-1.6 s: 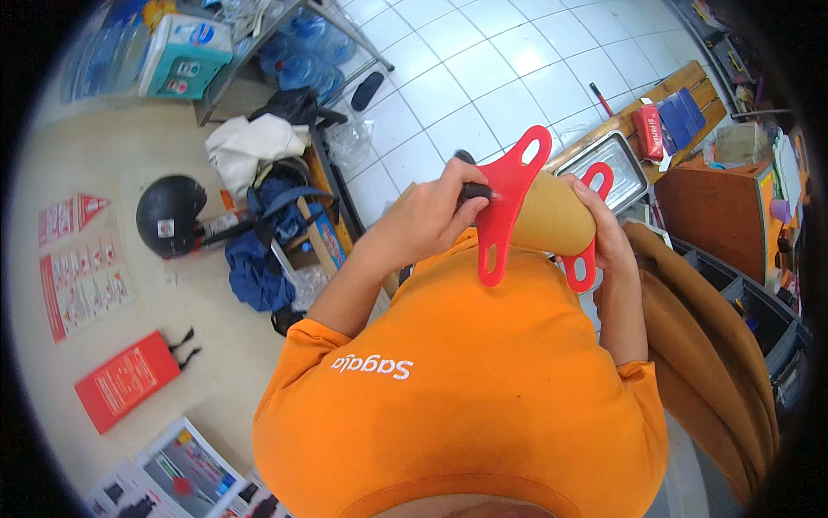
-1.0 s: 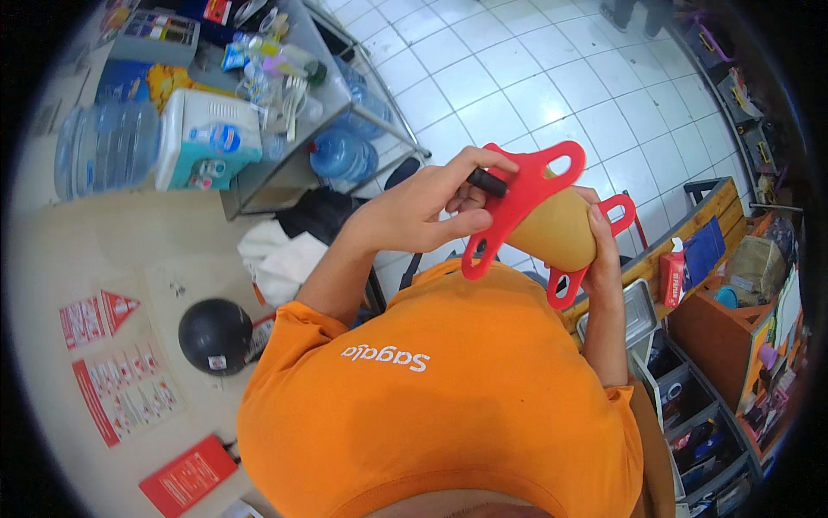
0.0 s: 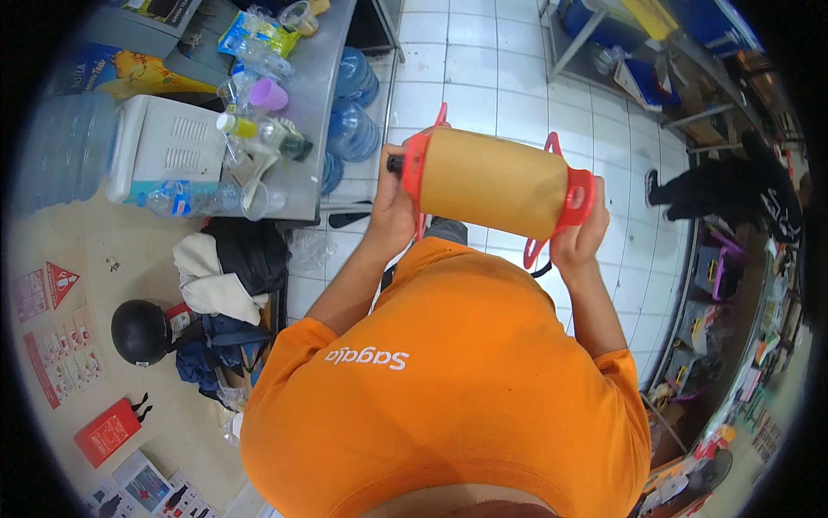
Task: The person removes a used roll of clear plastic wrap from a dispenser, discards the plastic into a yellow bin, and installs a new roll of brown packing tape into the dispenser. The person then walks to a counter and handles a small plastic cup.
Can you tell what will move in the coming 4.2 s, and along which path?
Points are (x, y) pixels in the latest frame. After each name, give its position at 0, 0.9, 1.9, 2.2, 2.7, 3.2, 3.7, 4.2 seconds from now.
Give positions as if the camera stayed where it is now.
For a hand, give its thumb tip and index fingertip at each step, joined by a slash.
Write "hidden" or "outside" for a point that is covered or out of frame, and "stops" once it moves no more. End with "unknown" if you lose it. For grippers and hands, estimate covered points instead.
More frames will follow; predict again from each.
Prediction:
brown roll on spindle with red end flanges: (493, 183) outside outside outside outside outside stops
left hand: (424, 172)/(432, 162) outside outside outside outside outside outside outside
right hand: (563, 203)/(568, 188) outside unknown

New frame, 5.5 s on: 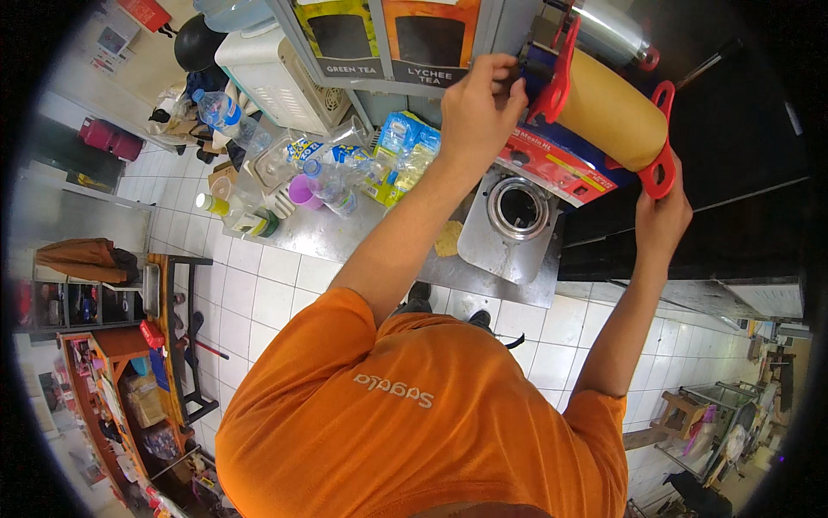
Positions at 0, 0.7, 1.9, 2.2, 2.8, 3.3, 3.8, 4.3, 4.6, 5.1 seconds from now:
left hand: (522, 83)/(514, 58) (540, 113)/(563, 61) (536, 72)/(544, 55) (536, 77)/(548, 56) (547, 90)/(554, 72) (550, 88)/(553, 68) (536, 88)/(545, 66) (533, 86)/(536, 68) (527, 84)/(532, 65) (712, 159)/(737, 141)
right hand: (650, 172)/(668, 140) (674, 176)/(673, 144) (657, 168)/(663, 146) (660, 164)/(670, 146) (668, 169)/(686, 153) (663, 166)/(680, 151) (652, 167)/(671, 152) (653, 162)/(676, 147) (642, 160)/(672, 152) (647, 165)/(664, 159)

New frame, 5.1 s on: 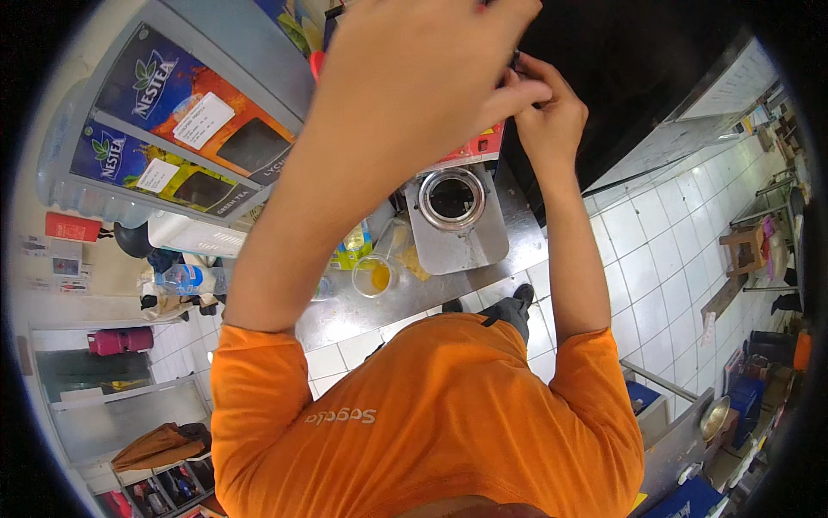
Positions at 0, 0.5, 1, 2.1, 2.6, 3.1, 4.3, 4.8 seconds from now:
brown roll on spindle with red end flanges: (414, 71) (425, 83) (416, 69) (415, 76) (421, 69) (433, 60) (426, 67) (417, 72)
left hand: (522, 17)/outside (493, 41)/(478, 36) (497, 72)/(500, 24) (393, 117)/(408, 32) (400, 113)/(407, 26) (400, 106)/(407, 24) (397, 98)/(402, 15) (421, 116)/(439, 52)
right hand: (508, 76)/(518, 56) (492, 76)/(505, 53) (493, 73)/(504, 40) (495, 80)/(488, 56) (509, 73)/(509, 46) (510, 56)/(514, 43) (498, 60)/(494, 49) (517, 98)/(526, 78)

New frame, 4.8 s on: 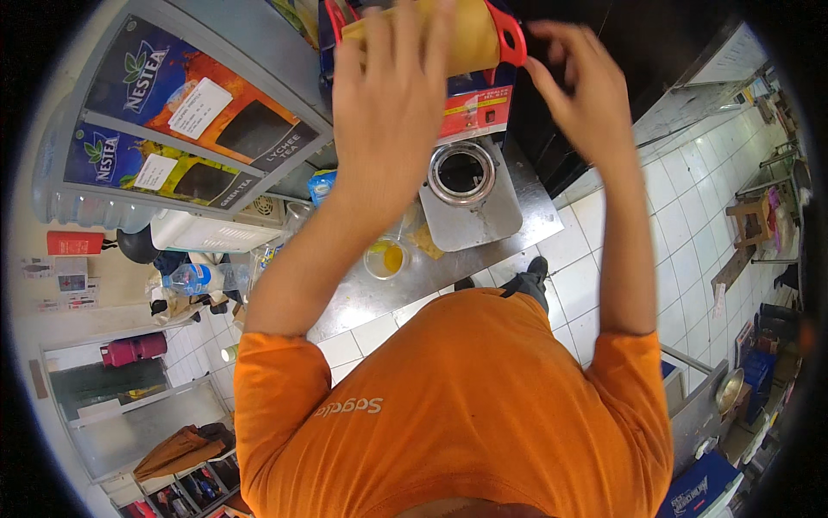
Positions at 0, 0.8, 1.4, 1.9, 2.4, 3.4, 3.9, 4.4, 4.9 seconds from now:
clear plastic sealing film: hidden (456, 149) (456, 151) (462, 164) (459, 102) (445, 82) outside (423, 1) outside
left hand: (438, 85)/(455, 18) (421, 164)/(390, 150) (432, 172)/(427, 172) (436, 179)/(413, 156) (392, 21)/outside outside outside (393, 15)/outside outside
right hand: (534, 67)/(543, 46) (477, 145)/(488, 141) (485, 155)/(486, 153) (516, 157)/(534, 126) (520, 133)/(478, 94) (495, 86)/(468, 43) outside outside outside

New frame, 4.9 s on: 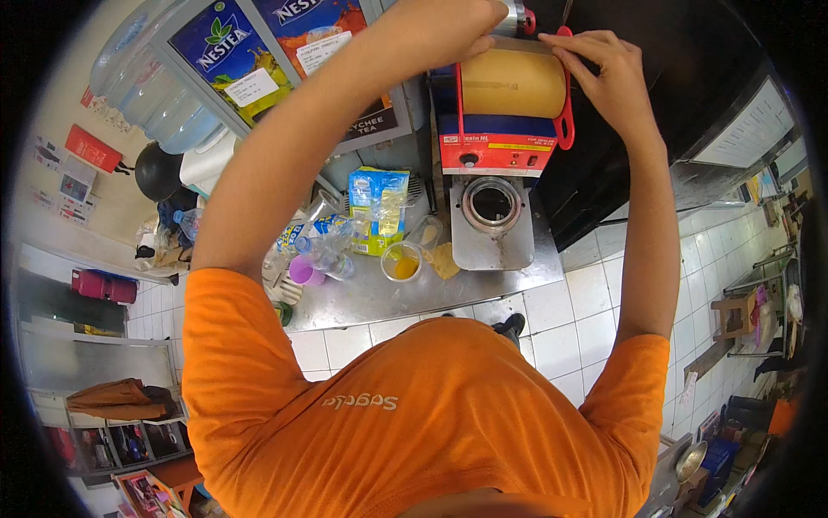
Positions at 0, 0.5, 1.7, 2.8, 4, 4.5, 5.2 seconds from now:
clear plastic sealing film: (517, 47) (523, 82) (503, 84) (497, 86) (497, 90) (498, 91) (501, 85)
left hand: (492, 32)/(487, 19) (475, 102)/(478, 96) (491, 65)/(485, 53) (485, 175)/(503, 143) (500, 141)/(520, 107) (486, 120)/(505, 96) (469, 117)/(491, 94)
right hand: (561, 56)/(550, 41) (562, 95)/(560, 74) (520, 96)/(510, 58) (534, 103)/(524, 51) (494, 126)/(480, 55) (518, 112)/(478, 46) (519, 109)/(488, 46)

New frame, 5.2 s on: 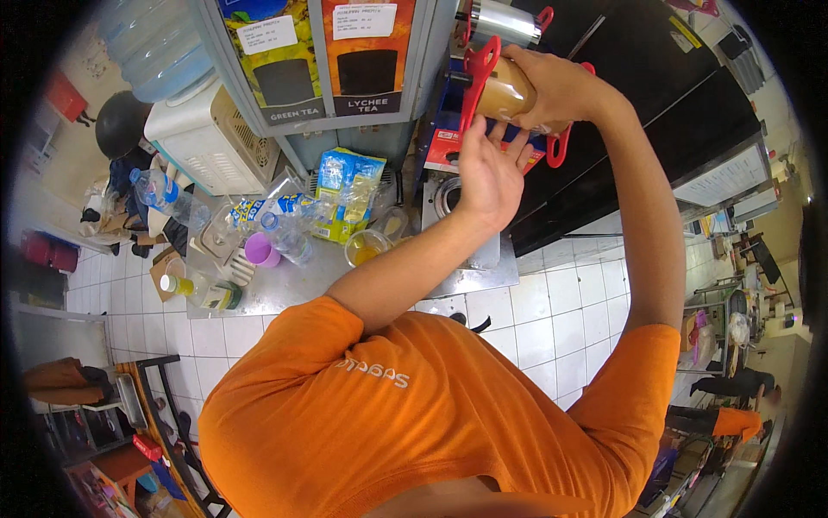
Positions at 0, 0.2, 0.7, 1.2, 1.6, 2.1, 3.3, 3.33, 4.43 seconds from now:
clear plastic sealing film: (511, 93) (512, 96) (515, 102) (516, 102) (515, 102) (514, 92) (527, 94) (527, 94) (529, 108)
left hand: (481, 116)/(499, 99) (475, 115)/(495, 101) (443, 99)/(490, 79) (441, 107)/(488, 85) (428, 122)/(483, 101) (454, 163)/(485, 155) (478, 148)/(500, 106) (476, 150)/(499, 108) (507, 173)/(521, 146)
right hand: (520, 119)/(504, 54) (518, 123)/(503, 52) (521, 134)/(518, 64) (517, 120)/(527, 53) (514, 128)/(529, 62) (494, 152)/(535, 86) (590, 147)/(620, 123) (589, 139)/(615, 112) (501, 327)/(484, 319)

